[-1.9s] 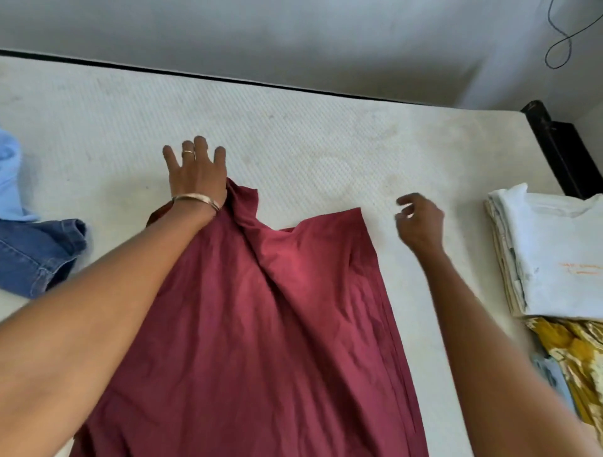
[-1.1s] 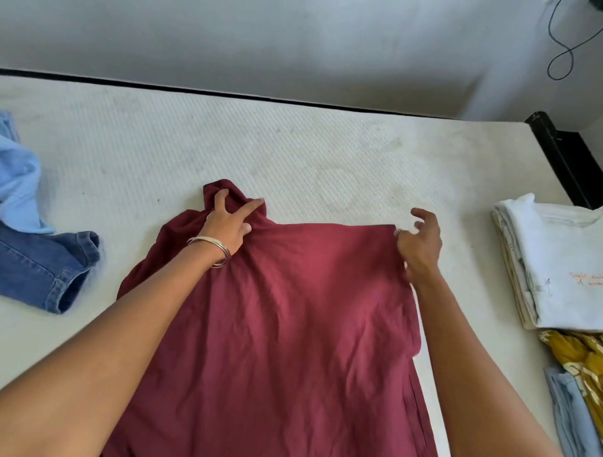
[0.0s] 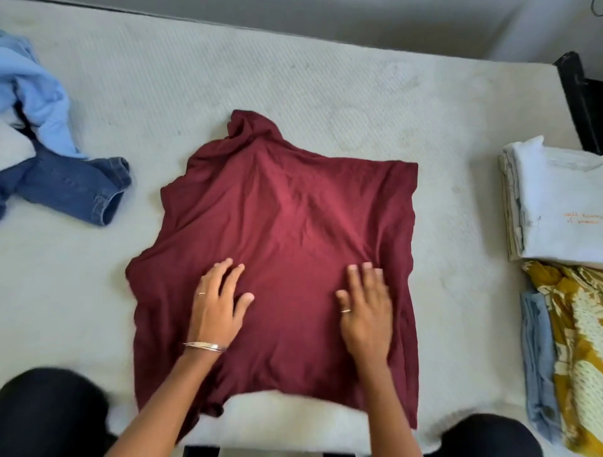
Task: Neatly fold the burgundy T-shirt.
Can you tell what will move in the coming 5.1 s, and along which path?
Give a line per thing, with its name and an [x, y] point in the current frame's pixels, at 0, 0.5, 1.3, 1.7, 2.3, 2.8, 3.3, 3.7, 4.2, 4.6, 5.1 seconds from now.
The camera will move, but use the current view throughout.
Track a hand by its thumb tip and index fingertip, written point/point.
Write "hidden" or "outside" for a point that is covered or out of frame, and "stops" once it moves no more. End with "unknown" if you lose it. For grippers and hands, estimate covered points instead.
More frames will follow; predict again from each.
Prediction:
burgundy T-shirt: [283, 269] [281, 277] [274, 283] [278, 273] [279, 247] [282, 246] [288, 270] [296, 269] [295, 262] [294, 260] [290, 249]
left hand: [243, 294]/[234, 270] [193, 348]/[136, 345] [151, 392]/[152, 407] [130, 342]/[140, 343] [184, 315]/[181, 328] [171, 303]/[164, 301] [157, 313]/[137, 305] [164, 281]/[158, 279] [162, 290]/[152, 277] [162, 293]/[157, 287] [153, 284]/[151, 279]
right hand: [348, 294]/[362, 272] [344, 353]/[363, 325] [360, 400]/[352, 388] [380, 353]/[366, 337] [367, 322]/[360, 347] [414, 327]/[433, 325] [275, 302]/[292, 286] [249, 261]/[249, 251] [261, 234]/[262, 233] [222, 234]/[212, 222] [301, 240]/[302, 239]

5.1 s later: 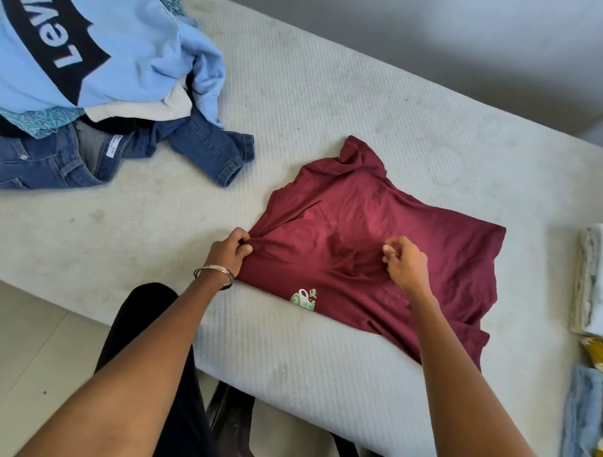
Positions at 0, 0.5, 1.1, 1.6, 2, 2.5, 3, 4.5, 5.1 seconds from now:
burgundy T-shirt: [372, 254] [373, 263] [372, 258] [376, 262] [375, 258] [376, 259] [380, 267] stops
left hand: [249, 247]/[247, 242] [333, 347]/[339, 317] [327, 342]/[348, 332] [350, 340]/[371, 330] [372, 318]/[406, 284] [350, 339]/[378, 305] [323, 294]/[328, 284] [268, 267]/[261, 257] [241, 268]/[269, 262]
right hand: [383, 250]/[383, 249] [439, 327]/[463, 324] [460, 361]/[475, 378] [470, 336]/[495, 320] [449, 344]/[464, 332] [453, 315]/[459, 301] [416, 312]/[428, 292] [357, 268]/[376, 263] [318, 318]/[312, 304]

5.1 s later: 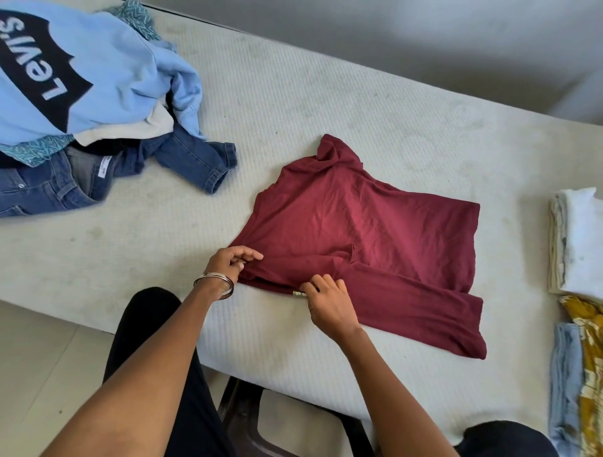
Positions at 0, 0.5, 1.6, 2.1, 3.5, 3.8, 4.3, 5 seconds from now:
burgundy T-shirt: [360, 250] [361, 249] [363, 259] [363, 251] [348, 270] [346, 268] [355, 265] [351, 266]
left hand: [234, 267]/[260, 258] [290, 294]/[299, 279] [355, 181]/[352, 167] [351, 170]/[347, 156] [380, 238]/[387, 218] [377, 234]/[372, 224] [379, 220]/[372, 219] [354, 263]/[371, 250]
right hand: [311, 305]/[304, 293] [325, 267]/[313, 252] [468, 201]/[460, 199] [451, 217]/[461, 213] [473, 249]/[471, 251] [487, 239]/[489, 241] [472, 255]/[475, 254] [465, 298]/[454, 285]

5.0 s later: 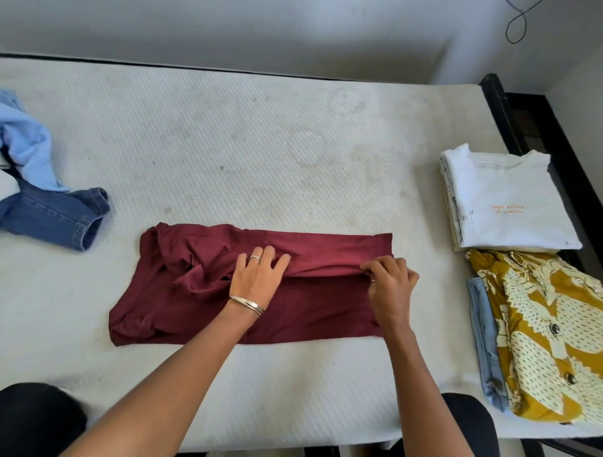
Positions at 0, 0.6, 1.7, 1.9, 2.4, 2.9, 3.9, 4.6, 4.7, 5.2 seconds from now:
left hand: [264, 280]/[276, 262] [187, 257]/[179, 277] [180, 269]/[187, 267] [149, 262]/[149, 227] [129, 220]/[137, 217] [171, 235]/[181, 239] [146, 268]/[158, 273] [167, 290]/[160, 279] [177, 300]/[162, 285] [229, 294]/[227, 286]
right hand: [377, 283]/[364, 274] [217, 280]/[219, 267] [212, 306]/[197, 274] [222, 279]/[192, 263] [203, 291]/[196, 288] [210, 224]/[214, 233] [262, 286]/[250, 280] [274, 293]/[267, 290] [246, 296]/[237, 294] [269, 290]/[256, 279]

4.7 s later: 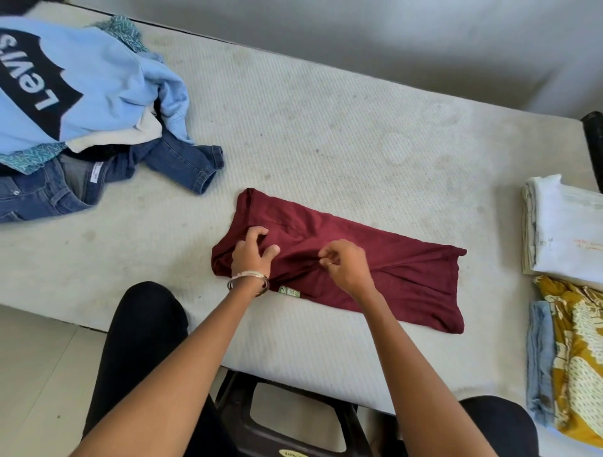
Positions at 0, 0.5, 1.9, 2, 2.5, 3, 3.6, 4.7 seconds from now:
left hand: [275, 250]/[264, 234] [311, 258]/[308, 251] [274, 263]/[248, 266] [277, 269]/[254, 270] [277, 211]/[275, 213] [272, 204]/[300, 180] [262, 205]/[263, 204] [335, 266]/[345, 241]
right hand: [328, 262]/[321, 258] [347, 262]/[338, 250] [292, 304]/[300, 274] [282, 311]/[292, 267] [324, 234]/[321, 233] [329, 251]/[325, 236] [336, 223]/[331, 242] [445, 293]/[449, 301]

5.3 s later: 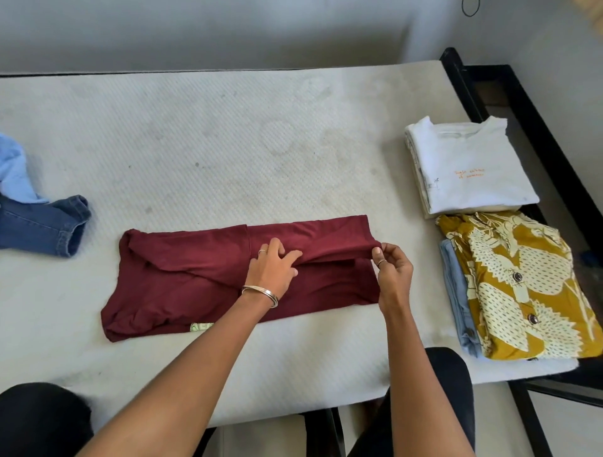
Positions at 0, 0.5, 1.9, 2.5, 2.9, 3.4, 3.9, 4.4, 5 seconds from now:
burgundy T-shirt: [247, 275] [245, 274] [180, 280] [183, 280] [179, 282] [182, 282] [185, 281] [180, 230] [247, 276]
left hand: [294, 270]/[297, 256] [296, 291]/[312, 262] [115, 257]/[121, 257] [132, 287]/[124, 289] [103, 300]/[107, 296] [194, 279]/[184, 249] [161, 303]/[141, 274] [117, 215]/[175, 221] [218, 321]/[208, 313]
right hand: [375, 251]/[373, 252] [357, 254]/[377, 263] [216, 270]/[218, 252] [191, 272]/[190, 258] [192, 320]/[176, 270] [197, 271]/[201, 239] [214, 271]/[246, 255] [170, 219]/[159, 196] [254, 326]/[252, 310]

